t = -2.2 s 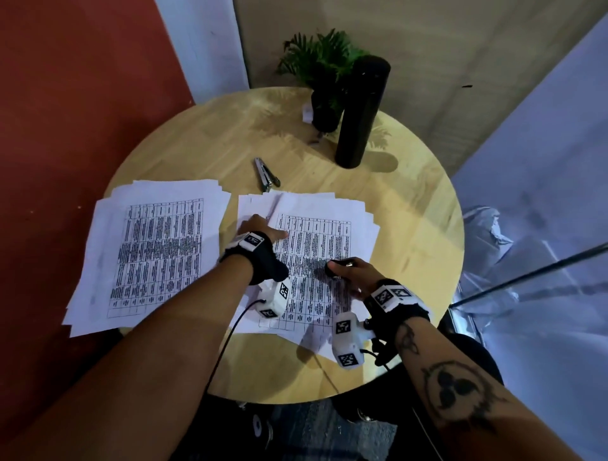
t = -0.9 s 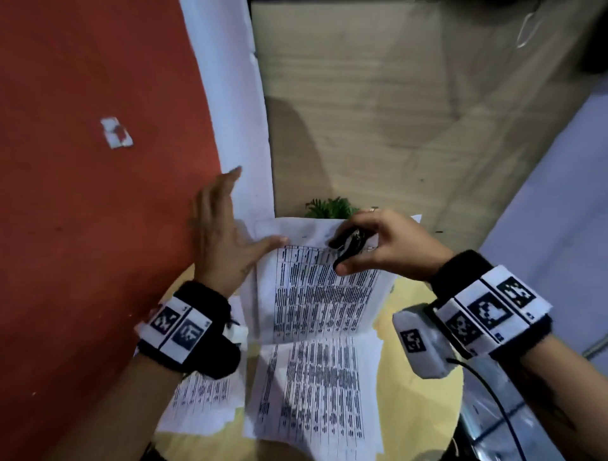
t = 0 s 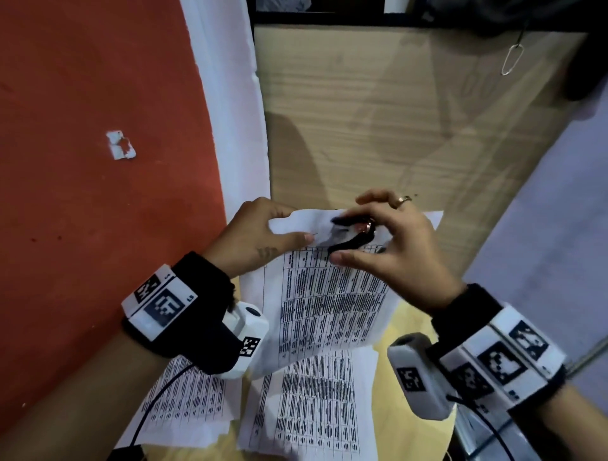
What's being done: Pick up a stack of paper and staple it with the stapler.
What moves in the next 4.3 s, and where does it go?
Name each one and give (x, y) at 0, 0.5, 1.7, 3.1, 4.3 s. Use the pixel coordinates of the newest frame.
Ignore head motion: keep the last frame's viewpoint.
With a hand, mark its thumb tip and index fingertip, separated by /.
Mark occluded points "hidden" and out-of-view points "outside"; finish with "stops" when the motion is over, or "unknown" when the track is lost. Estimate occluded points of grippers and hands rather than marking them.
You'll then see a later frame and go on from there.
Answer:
small black stapler: (354, 233) (325, 242) (341, 236) (341, 251) (330, 246)
set of printed sheets: (328, 290) (328, 302) (332, 294) (312, 291) (325, 320)
left hand: (320, 236)/(311, 231) (325, 230)/(316, 236) (321, 232)/(307, 217) (304, 241)/(296, 198) (327, 241)/(309, 246)
right hand: (328, 262)/(336, 222) (316, 257)/(317, 223) (318, 247)/(326, 222) (320, 276)/(326, 245) (318, 256)/(324, 229)

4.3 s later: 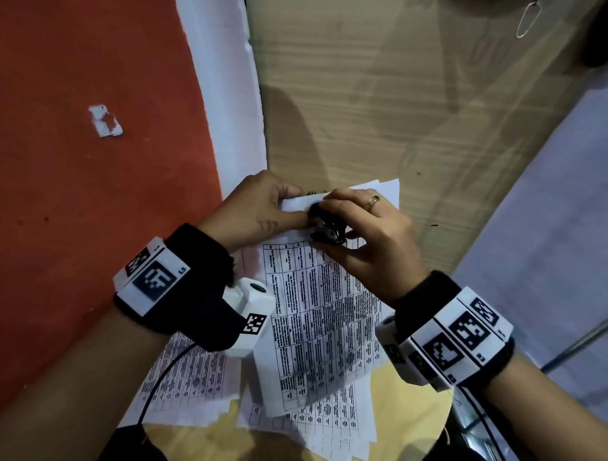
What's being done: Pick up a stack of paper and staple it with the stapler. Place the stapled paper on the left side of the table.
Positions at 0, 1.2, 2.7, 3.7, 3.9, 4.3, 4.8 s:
small black stapler: (327, 224) (343, 219) (336, 272) (335, 370) (336, 369) (336, 370) (352, 324)
set of printed sheets: (321, 302) (319, 273) (263, 280) (186, 351) (173, 365) stops
set of printed sheets: (323, 420) (323, 420) (323, 420) (323, 420) (323, 420) (317, 342) (329, 322)
left hand: (324, 218)/(305, 225) (320, 210)/(306, 218) (230, 276)/(221, 255) (213, 311)/(199, 301) (280, 330)/(265, 326) (290, 329)/(271, 327) (284, 313)/(280, 313)
right hand: (314, 236)/(321, 206) (316, 229)/(331, 209) (324, 275)/(322, 265) (331, 353)/(331, 368) (331, 354)/(331, 367) (330, 355)/(333, 368) (340, 323)/(349, 324)

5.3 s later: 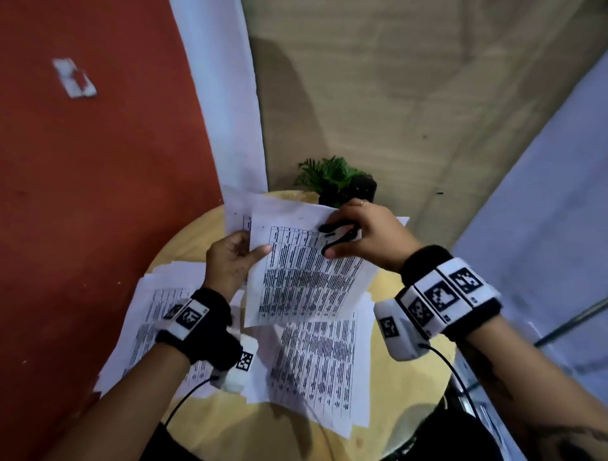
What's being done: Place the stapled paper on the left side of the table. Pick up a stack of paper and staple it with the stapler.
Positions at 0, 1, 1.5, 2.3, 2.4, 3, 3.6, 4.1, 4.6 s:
small black stapler: (341, 234) (373, 137) (345, 133) (340, 147) (341, 147) (349, 138) (337, 225) (337, 193) (333, 184)
set of printed sheets: (306, 264) (342, 224) (339, 274) (330, 284) (332, 281) (322, 236) (283, 232) (277, 243) (286, 235)
left hand: (270, 247)/(265, 243) (321, 112)/(302, 131) (334, 121)/(294, 145) (329, 163)/(306, 150) (320, 151)/(317, 147) (327, 114)/(300, 140) (287, 160)/(284, 160) (286, 179)/(287, 180) (306, 178)/(293, 157)
right hand: (321, 255)/(323, 227) (332, 175)/(350, 102) (329, 153)/(319, 94) (317, 154)/(318, 120) (315, 154)/(315, 121) (314, 148)/(332, 124) (317, 233)/(330, 220) (317, 216)/(326, 185) (307, 216)/(314, 179)

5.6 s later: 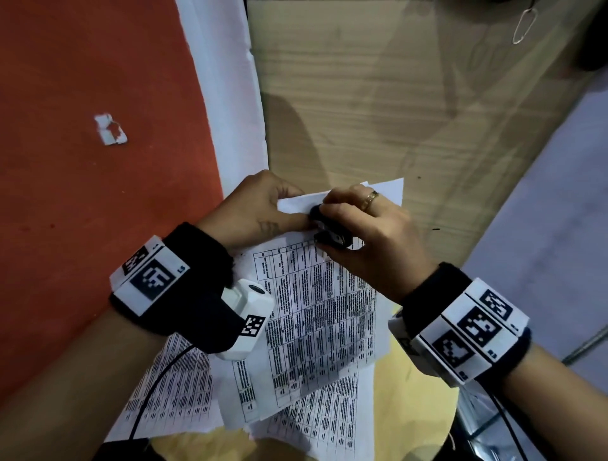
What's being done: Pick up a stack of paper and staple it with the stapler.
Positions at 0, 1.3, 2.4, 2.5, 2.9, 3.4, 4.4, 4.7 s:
small black stapler: (331, 227) (346, 210) (357, 214) (358, 209) (363, 202) (370, 213) (359, 236) (325, 253)
set of printed sheets: (313, 299) (323, 266) (338, 269) (339, 269) (336, 260) (321, 262) (304, 252) (271, 274)
left hand: (326, 220)/(313, 223) (329, 207)/(323, 209) (333, 195)/(330, 211) (332, 197)/(336, 210) (347, 201)/(340, 193) (332, 199)/(315, 199) (235, 221)/(224, 214) (228, 265)/(215, 254)
right hand: (321, 237)/(321, 213) (321, 216)/(333, 196) (327, 212)/(347, 209) (326, 205)/(349, 207) (329, 194)/(353, 202) (339, 211)/(359, 210) (360, 247)/(368, 230) (324, 248)/(329, 246)

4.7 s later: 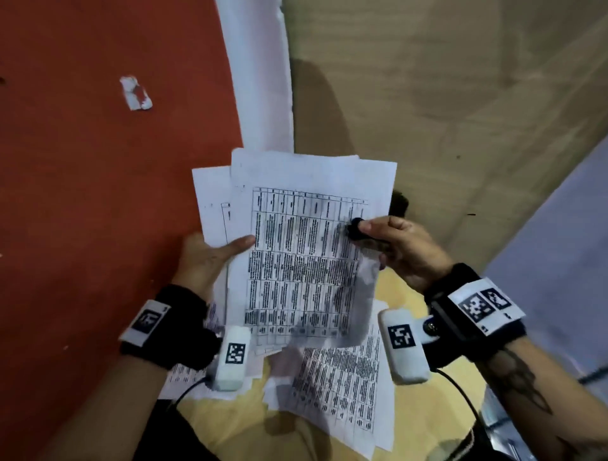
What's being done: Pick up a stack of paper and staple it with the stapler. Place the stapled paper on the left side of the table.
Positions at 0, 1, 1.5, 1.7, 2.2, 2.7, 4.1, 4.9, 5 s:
small black stapler: (361, 232) (363, 357) (362, 356) (361, 355) (363, 354) (385, 270) (471, 156) (436, 90) (433, 93)
set of printed sheets: (299, 252) (217, 325) (206, 338) stops
set of printed sheets: (334, 385) (334, 385) (334, 385) (345, 354) (347, 349) (344, 320) hidden hidden hidden
left hand: (255, 240)/(241, 227) (228, 294)/(214, 276) (321, 340)/(295, 318) (325, 331)/(297, 320) (317, 317)/(307, 313) (307, 298)/(303, 290) (396, 119)/(366, 123) (422, 76)/(377, 106) (428, 70)/(370, 109)
right hand: (361, 227)/(365, 225) (355, 350)/(365, 352) (355, 349)/(364, 352) (354, 348)/(362, 350) (358, 346)/(361, 351) (368, 283)/(373, 263) (451, 176)/(422, 132) (405, 128)/(411, 49) (403, 130)/(401, 57)

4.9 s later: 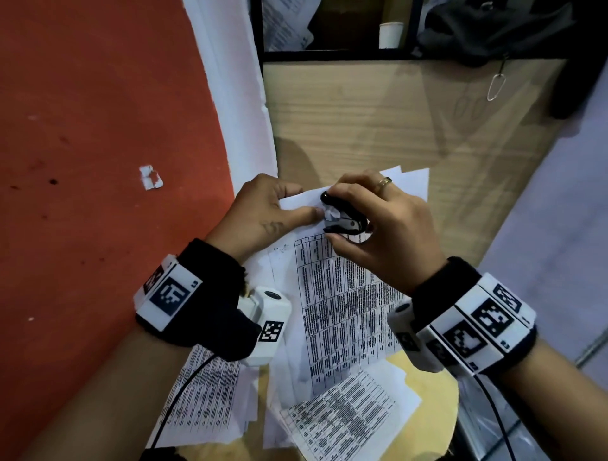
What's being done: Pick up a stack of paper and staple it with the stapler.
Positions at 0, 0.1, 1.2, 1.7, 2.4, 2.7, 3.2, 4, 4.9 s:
small black stapler: (343, 214) (343, 215) (334, 231) (346, 215) (344, 213) (348, 230) (341, 238) (336, 228) (333, 234)
set of printed sheets: (337, 295) (337, 295) (331, 319) (335, 287) (335, 261) (316, 256) (309, 276) (319, 292) (302, 309)
left hand: (332, 211)/(319, 214) (334, 209)/(316, 216) (322, 231)/(318, 228) (323, 214)/(325, 215) (321, 202)/(318, 207) (303, 207)/(298, 207) (313, 229)/(307, 229) (330, 228)/(313, 235) (318, 235)/(314, 234)
right hand: (330, 233)/(328, 195) (329, 233)/(324, 197) (326, 234)/(322, 218) (323, 221)/(329, 200) (321, 216)/(329, 201) (328, 234)/(337, 224) (331, 254)/(333, 231) (328, 238)/(327, 209) (326, 237)/(322, 219)

